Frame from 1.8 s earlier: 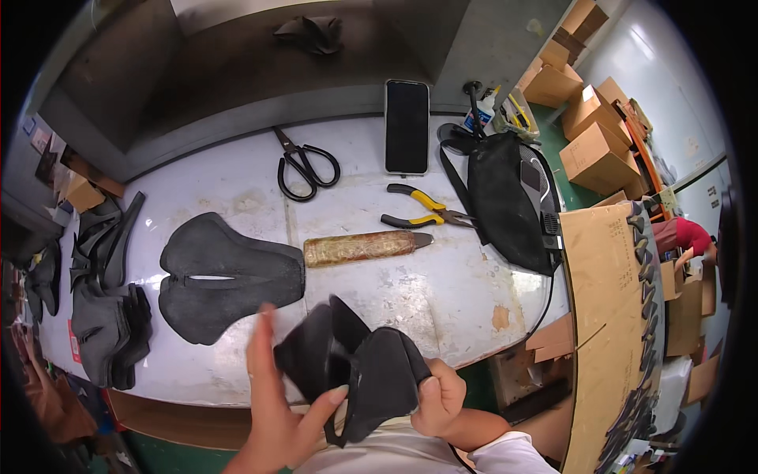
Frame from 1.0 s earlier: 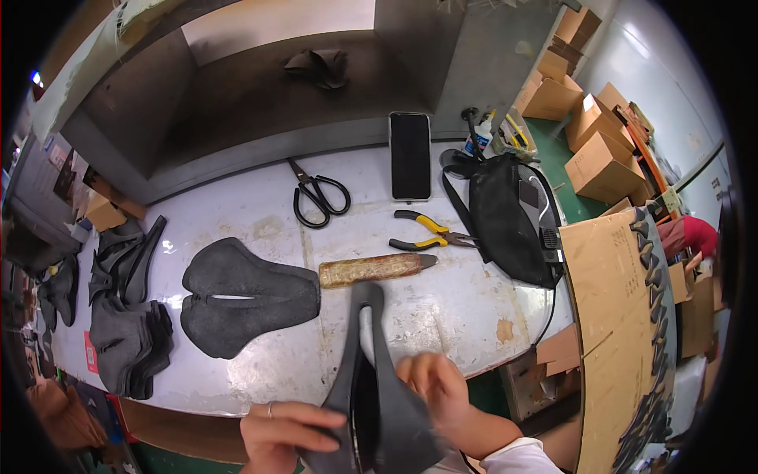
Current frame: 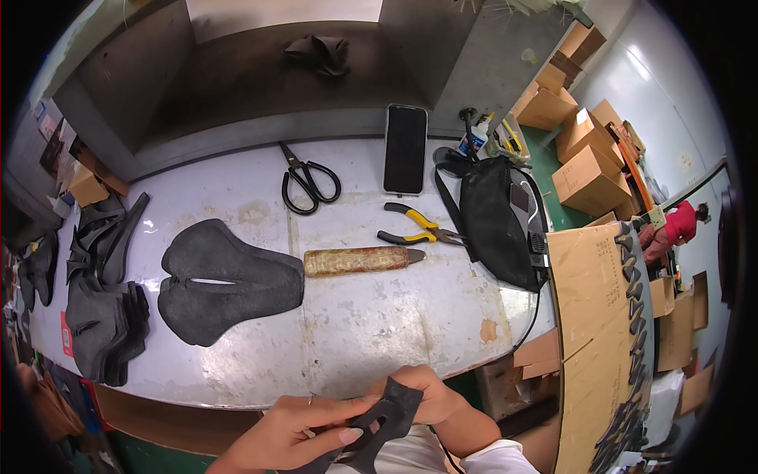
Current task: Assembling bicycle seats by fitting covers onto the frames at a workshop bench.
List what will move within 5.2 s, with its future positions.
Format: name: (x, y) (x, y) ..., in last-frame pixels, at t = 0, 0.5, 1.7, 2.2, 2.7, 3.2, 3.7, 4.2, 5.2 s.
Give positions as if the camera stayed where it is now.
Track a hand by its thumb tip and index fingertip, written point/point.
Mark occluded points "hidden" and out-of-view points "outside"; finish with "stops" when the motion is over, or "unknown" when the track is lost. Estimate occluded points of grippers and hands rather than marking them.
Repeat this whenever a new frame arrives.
black slotted saddle pad with cover: (370, 441) (363, 453) (379, 437) (384, 438) (385, 394) (388, 408) (372, 381) (377, 384) (307, 334)
left hand: (358, 438)/(370, 403) (350, 449)/(371, 417) (346, 437)/(356, 402) (355, 443)/(369, 407) (348, 430)/(340, 385) (352, 440)/(355, 404) (344, 428)/(326, 373) (351, 427)/(338, 379) (301, 385)/(253, 338)
right hand: (392, 414)/(371, 406) (392, 425)/(376, 416) (366, 431)/(367, 409) (372, 425)/(372, 412) (364, 437)/(333, 413) (394, 399)/(347, 415) (356, 446)/(328, 393) (361, 410)/(355, 351) (357, 411)/(367, 440)

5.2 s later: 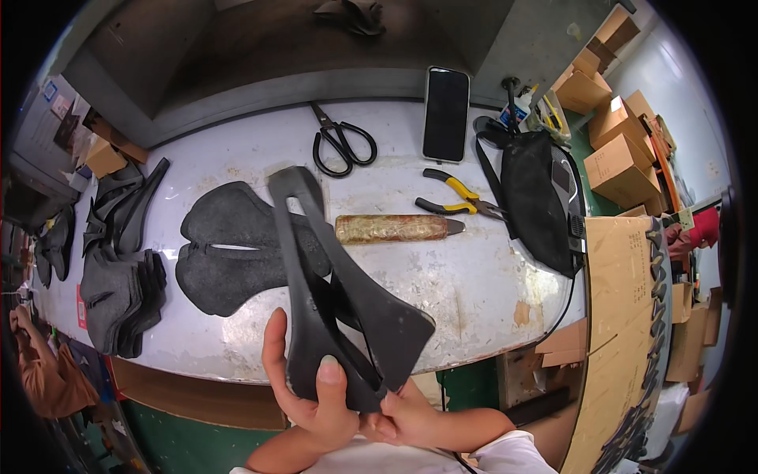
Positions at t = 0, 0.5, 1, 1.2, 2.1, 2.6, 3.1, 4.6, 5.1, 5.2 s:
black slotted saddle pad with cover: (338, 306) (330, 296) (388, 365) (385, 340) (320, 381) (319, 387) (347, 377) (305, 394) (340, 418) (337, 419)
left hand: (328, 363)/(278, 308) (322, 342)/(284, 295) (360, 416)/(344, 339) (347, 402)/(323, 354) (373, 406)/(364, 342) (375, 404)/(377, 369) (404, 407)/(390, 371) (270, 356)/(347, 348) (347, 393)/(361, 325) (350, 388)/(355, 319)
right hand: (383, 392)/(391, 423) (375, 463)/(363, 384) (464, 415)/(443, 396) (415, 418)/(445, 403) (376, 373)/(388, 370) (385, 368)/(389, 371) (384, 366)/(389, 374) (362, 371)/(376, 386) (355, 354)/(372, 359) (362, 348)/(372, 362)

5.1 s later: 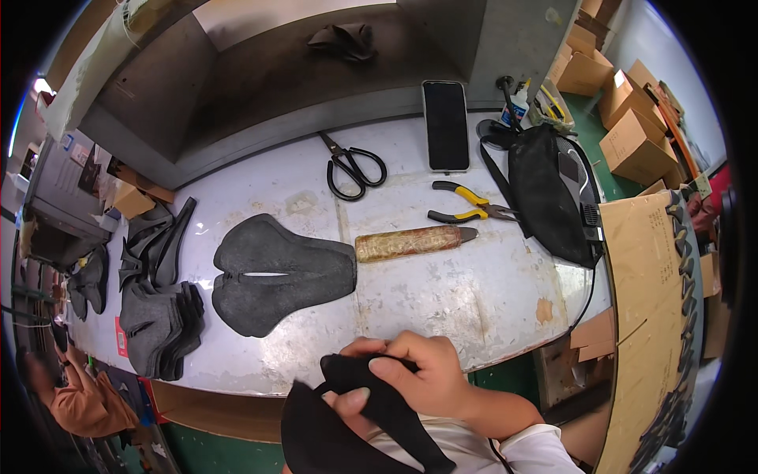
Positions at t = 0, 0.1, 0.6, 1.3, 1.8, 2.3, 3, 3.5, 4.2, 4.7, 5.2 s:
black slotted saddle pad with cover: (361, 421) (359, 421) (382, 423) (370, 402) (357, 340) (293, 390) (403, 406) (403, 431) (408, 420) (291, 293) (252, 76)
left hand: (363, 396)/(379, 335) (366, 391)/(373, 331) (369, 380)/(377, 359) (323, 369)/(360, 350) (385, 404)/(398, 365) (346, 394)/(313, 356) (359, 372)/(373, 362) (377, 367)/(376, 375) (396, 367)/(402, 368) (236, 278)/(217, 255) (350, 90)/(340, 80)
right hand: (374, 362)/(391, 366) (380, 356)/(391, 369) (380, 354)/(390, 361) (403, 397)/(409, 418) (406, 373)/(413, 371) (388, 389)/(401, 366) (414, 348)/(418, 311) (398, 365)/(401, 336) (406, 361)/(423, 375) (491, 325)/(467, 332) (469, 338)/(464, 339)

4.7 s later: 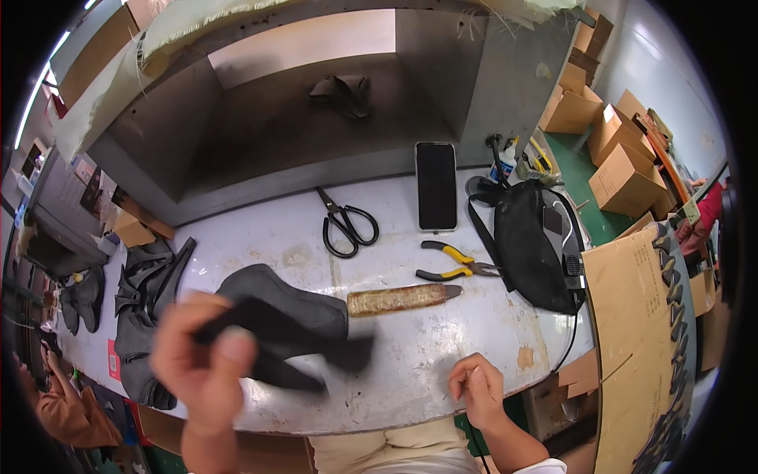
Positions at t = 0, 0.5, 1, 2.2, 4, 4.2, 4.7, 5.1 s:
black slotted saddle pad with cover: (284, 341) (253, 124) stops
black slotted saddle pad with cover: (342, 95) (342, 95) (351, 133) (377, 458) (373, 448) (365, 446) (372, 452) (381, 463)
left hand: (242, 336)/(224, 314) (345, 148)/(336, 138) (348, 180)/(344, 168) (372, 442)/(371, 434) (342, 413)/(337, 403) (327, 411)/(324, 401) (335, 418)/(332, 408) (339, 423)/(337, 413)
right hand: (471, 373)/(449, 379) (451, 385)/(446, 385) (447, 383)/(445, 383) (365, 415)/(374, 430) (377, 462)/(399, 461) (380, 465)/(402, 463) (378, 469)/(387, 468) (367, 464)/(381, 460)

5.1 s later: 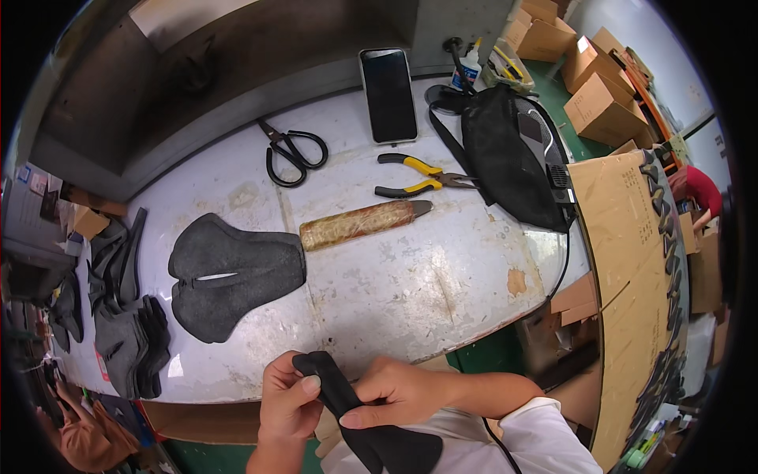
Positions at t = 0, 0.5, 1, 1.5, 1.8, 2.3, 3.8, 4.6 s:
black slotted saddle pad with cover: (365, 424) (347, 405) (346, 424) (364, 422) (334, 411) (315, 389) (295, 414) (305, 418)
left hand: (313, 380)/(309, 368) (304, 385)/(318, 378) (320, 377)/(327, 386) (334, 381)/(348, 392) (328, 398)/(326, 395) (279, 370)/(295, 367) (343, 417)/(341, 392) (340, 393)/(340, 375)
right hand: (351, 425)/(368, 417) (341, 389)/(334, 372) (356, 378)/(340, 373) (360, 361)/(346, 357) (356, 386)/(350, 354) (348, 400)/(312, 366) (355, 377)/(363, 377) (355, 361)/(369, 376)

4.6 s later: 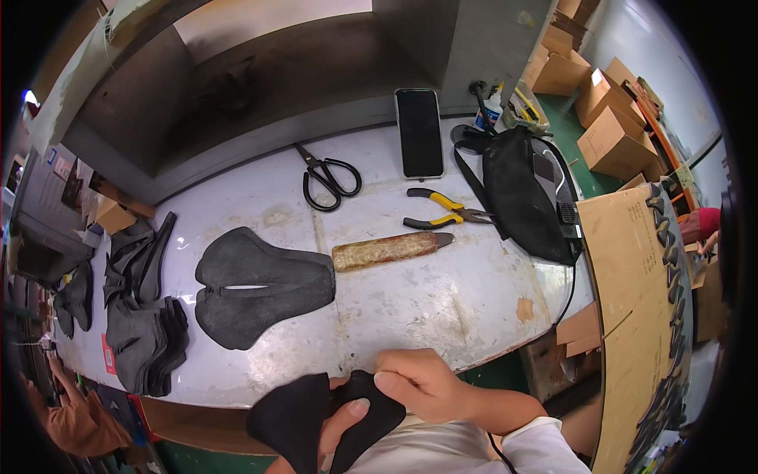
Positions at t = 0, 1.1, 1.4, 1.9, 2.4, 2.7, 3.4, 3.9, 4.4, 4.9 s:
black slotted saddle pad with cover: (326, 424) (328, 399) (350, 398) (363, 376) (403, 370) (405, 370) (378, 429) (371, 405) (378, 372) (387, 364)
left hand: (361, 403)/(359, 387) (327, 369)/(353, 369) (346, 375)/(361, 360) (317, 375)/(310, 381) (361, 384)/(344, 384) (354, 389)/(348, 399) (345, 394)/(355, 400) (334, 381)/(343, 402) (353, 376)/(353, 388) (381, 381)/(369, 369)
right hand: (381, 371)/(390, 387) (382, 380)/(379, 399) (408, 368)/(377, 364) (415, 349)/(429, 334) (375, 408)/(373, 359) (378, 411)/(373, 371) (380, 412)/(358, 358) (379, 408)/(371, 334) (385, 372)/(404, 304) (399, 349)/(415, 291)

